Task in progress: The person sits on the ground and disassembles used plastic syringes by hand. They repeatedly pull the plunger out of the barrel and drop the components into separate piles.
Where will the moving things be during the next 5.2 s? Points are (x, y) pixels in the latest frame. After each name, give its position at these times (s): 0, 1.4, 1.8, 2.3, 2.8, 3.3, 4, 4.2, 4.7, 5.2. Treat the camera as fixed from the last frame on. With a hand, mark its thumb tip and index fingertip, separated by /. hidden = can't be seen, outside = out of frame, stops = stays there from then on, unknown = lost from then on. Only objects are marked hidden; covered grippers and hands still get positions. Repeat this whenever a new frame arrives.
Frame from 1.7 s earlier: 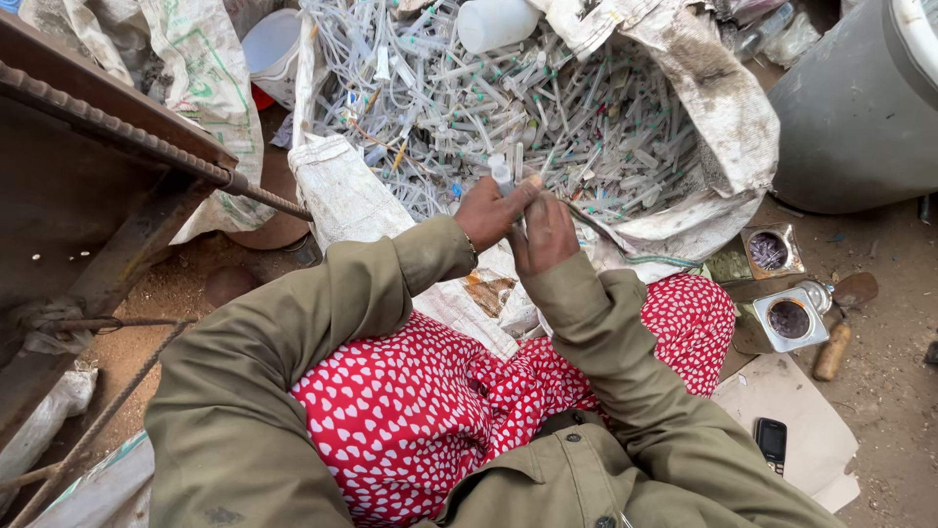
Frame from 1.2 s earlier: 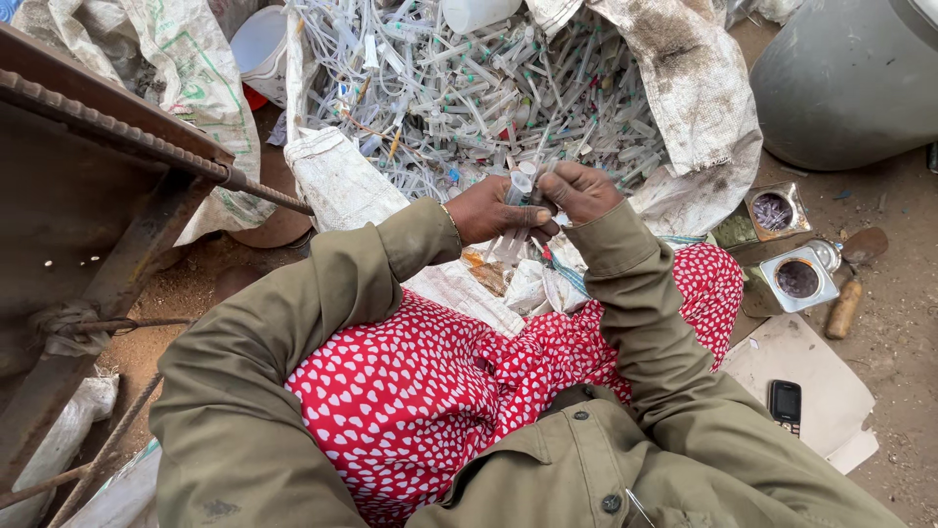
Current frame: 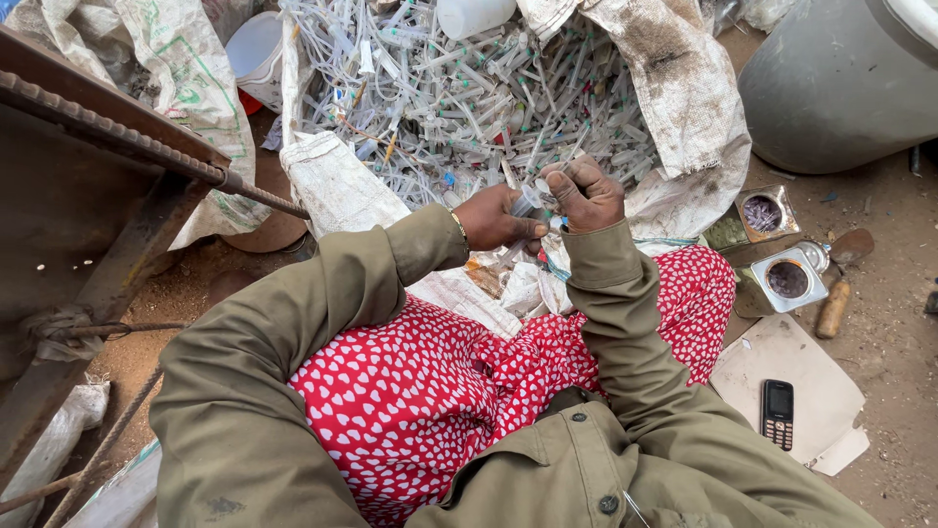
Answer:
bunch of clear plastic syringes: (525, 202) (502, 151) hidden hidden hidden hidden hidden hidden hidden hidden
left hand: (545, 231)/(540, 234) (520, 128)/(539, 145) (478, 181)/(473, 184) outside (524, 253)/(518, 240) (514, 255)/(503, 251) (487, 216)/(473, 217) (460, 222)/(456, 218) (466, 228)/(453, 225) (706, 238)/(692, 235)
right hand: (552, 179)/(552, 183) (498, 210)/(500, 205) (533, 250)/(527, 252) (527, 254)/(522, 254) (534, 270)/(526, 258) (535, 264)/(529, 252) (782, 266)/(792, 256) (681, 272)/(678, 262) (865, 183)/(851, 169) (564, 265)/(563, 262)

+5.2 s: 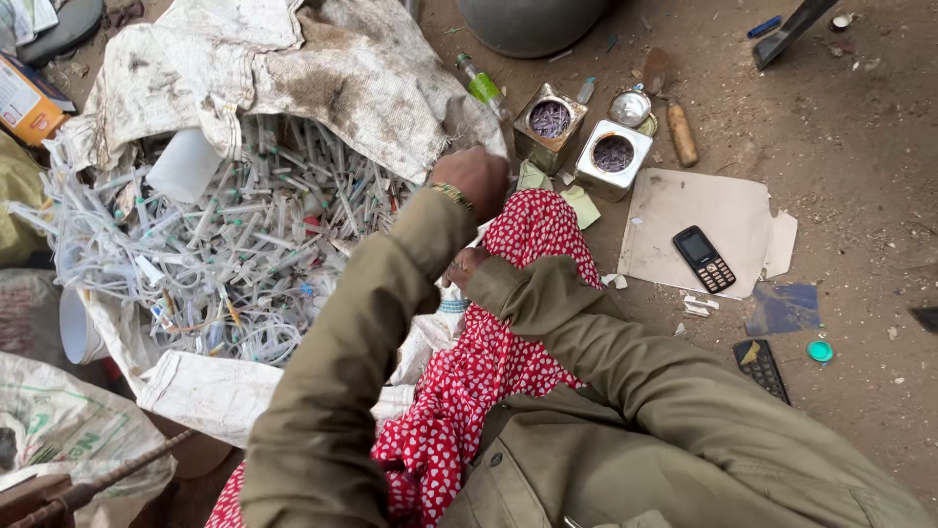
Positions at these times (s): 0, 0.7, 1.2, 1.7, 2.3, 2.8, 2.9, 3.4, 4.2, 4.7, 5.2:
small clear capped needles: hidden (413, 254) (350, 286) (356, 294) (410, 292) (373, 287) (369, 287) hidden hidden hidden hidden
left hand: (500, 181)/(492, 185) (312, 320)/(302, 324) (357, 291)/(347, 296) (338, 283)/(338, 292) (318, 279)/(315, 288) (360, 294)/(348, 300) (358, 297)/(346, 302) (332, 299)/(325, 309) (379, 315)/(371, 315) (364, 300)/(337, 282) (344, 324)/(340, 308)
right hand: (444, 273)/(445, 269) (426, 204)/(385, 224) (369, 233)/(327, 244) (369, 298)/(368, 301) (394, 303)/(399, 296) (387, 270)/(380, 269) (385, 276)/(379, 276) (602, 142)/(596, 144) (380, 327)/(372, 308) outside (408, 184)/(402, 179)

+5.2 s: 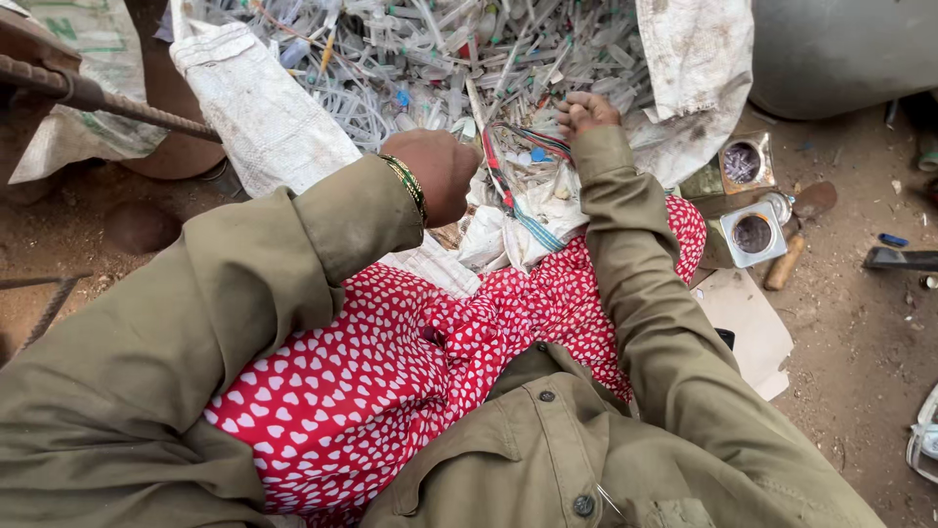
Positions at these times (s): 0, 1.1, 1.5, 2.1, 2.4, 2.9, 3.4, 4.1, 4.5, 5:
pair of clear syringes with green tips: hidden (516, 86) (509, 132) (517, 153) (523, 139) (519, 103) (493, 68) (502, 91) (521, 134) (544, 196)
thin capped needle: hidden (567, 33) (549, 91) (572, 111) (570, 93) (556, 34) outside (542, 23) (576, 97) (597, 169)
left hand: (455, 196)/(459, 175) (500, 158)/(464, 118) (503, 174)/(495, 169) (514, 189)/(509, 194) (516, 172)/(514, 177) (529, 139)/(538, 136) (514, 105)/(520, 106) (514, 126)/(510, 137) (517, 167)/(509, 169) (532, 224)/(527, 232)
right hand: (569, 103)/(566, 92) (527, 101)/(528, 102) (500, 150)/(491, 135) (553, 149)/(536, 129) (571, 136)/(566, 105) (499, 170)/(486, 181) (588, 178)/(597, 170) (758, 246)/(769, 244) (730, 179)/(727, 158) (606, 178)/(602, 152)

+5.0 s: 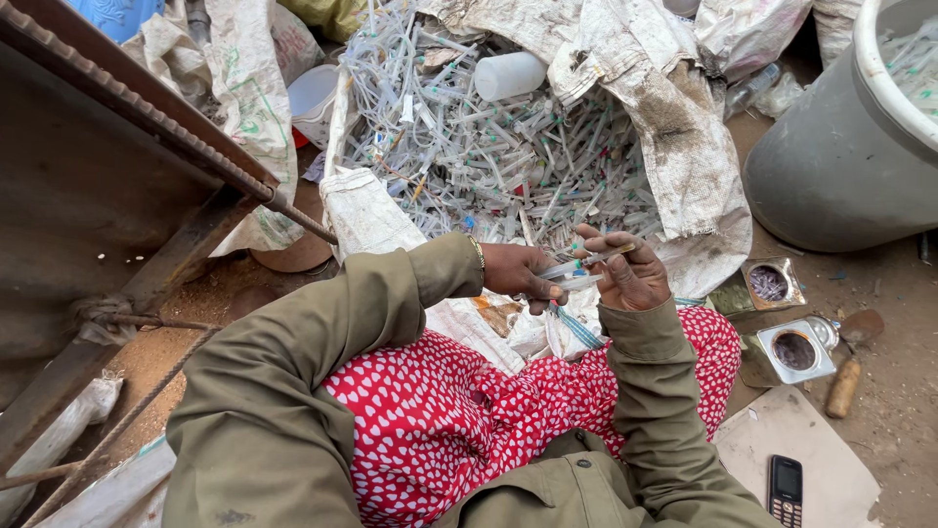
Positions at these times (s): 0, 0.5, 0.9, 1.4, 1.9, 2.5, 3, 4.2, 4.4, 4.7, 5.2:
pair of clear syringes with green tips: (569, 273) (568, 254) (564, 251) (555, 258) (651, 220) hidden hidden hidden hidden hidden hidden
thin capped needle: (610, 254) (637, 234) (604, 267) hidden hidden (621, 281) (689, 278) (567, 288) (573, 300) hidden hidden
left hand: (560, 295)/(556, 304) (559, 278)/(548, 286) (556, 272)/(544, 280) (560, 265)/(550, 289) (557, 281)/(559, 256) (558, 291)/(558, 292) (540, 288)/(524, 301) (559, 279)/(556, 296) (562, 297)/(556, 313) (558, 293)/(552, 298) (519, 270)/(515, 269)
right hand: (616, 260)/(611, 240) (642, 235)/(636, 232) (619, 253)/(607, 249) (589, 255)/(579, 250) (693, 197)/(694, 200) (645, 272)/(642, 247) (714, 276)/(718, 260) (581, 299)/(575, 279) (566, 309)/(566, 297) (760, 314)/(767, 316) (698, 252)/(708, 246)

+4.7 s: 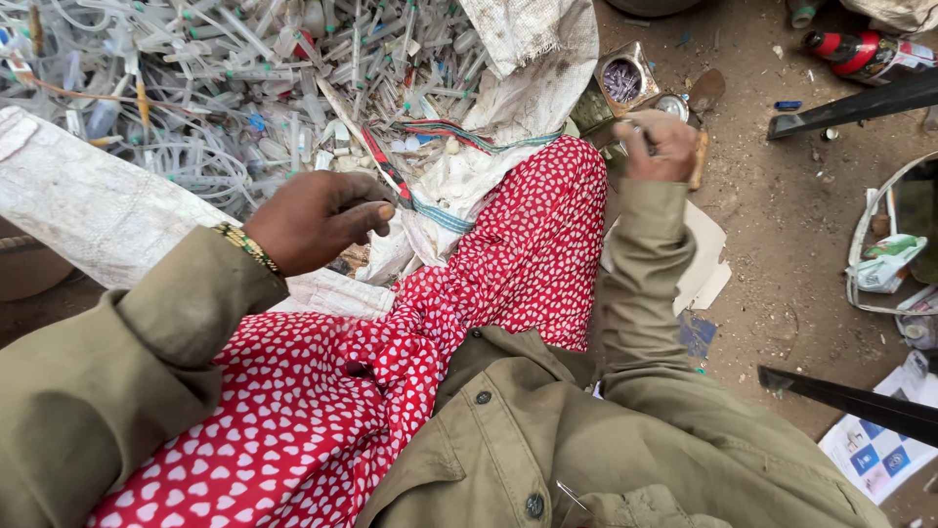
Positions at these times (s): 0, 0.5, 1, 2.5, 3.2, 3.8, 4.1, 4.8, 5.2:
clear syringe with green tip: hidden hidden hidden (374, 144) (375, 169) (318, 154) (318, 153) (333, 127) (362, 137)
left hand: (389, 209)/(388, 212) (329, 194)/(326, 191) (310, 196)/(309, 195) (394, 168)/(389, 175) (394, 192)/(386, 196) (348, 169)/(320, 184) (345, 169)/(330, 171) (354, 146)/(346, 132) (382, 161)/(378, 170)
right hand: (616, 124)/(624, 124) (537, 71)/(546, 59) (400, 132)/(384, 123) (418, 132)/(413, 129) (482, 155)/(480, 150) (497, 109)/(501, 96) (427, 101)/(425, 92) (408, 117)/(404, 104) (415, 118)/(413, 97)

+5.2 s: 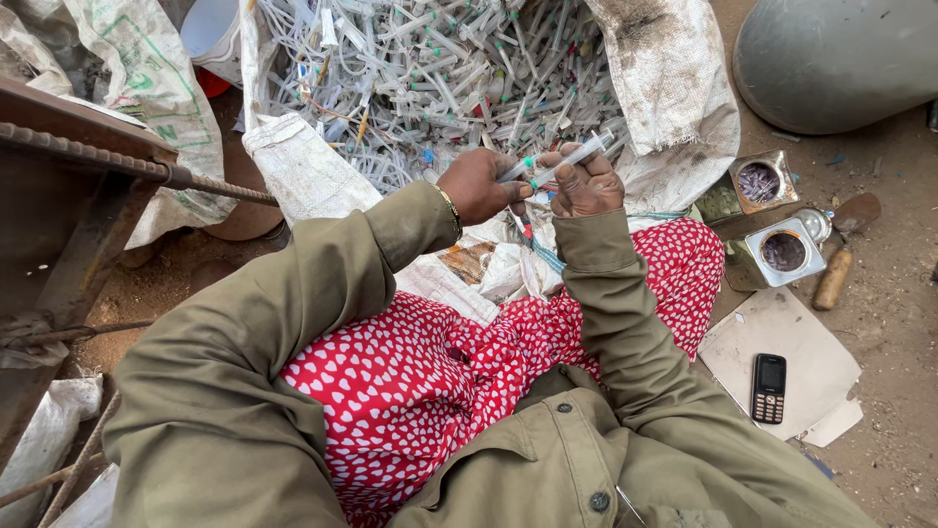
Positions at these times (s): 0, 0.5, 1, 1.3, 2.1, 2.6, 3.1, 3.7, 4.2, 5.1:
clear syringe with green tip: (514, 172) (509, 172) (512, 199) (477, 180) (623, 101) hidden hidden hidden hidden hidden
long clear syringe with plunger: (573, 158) (591, 196) (760, 198) (823, 237) (623, 149) hidden hidden hidden hidden hidden
bunch of purple-tipped capped needles: hidden hidden hidden hidden hidden hidden hidden hidden (555, 95) (478, 158)
left hand: (523, 193)/(518, 200) (529, 206)/(523, 156) (524, 236)/(535, 191) (495, 200)/(497, 193) (480, 153)/(467, 165) (485, 155)/(464, 166) (477, 149)/(467, 162) (473, 151)/(462, 170) (479, 160)/(467, 179) (482, 144)/(494, 153)
right hand: (560, 167)/(562, 151) (559, 184)/(555, 191) (720, 173)/(705, 174) (804, 235)/(804, 237) (588, 136)/(579, 126) (572, 117)/(571, 111) (519, 170)/(524, 169) (512, 166)/(525, 166) (539, 108)/(547, 111) (520, 180)/(519, 170)

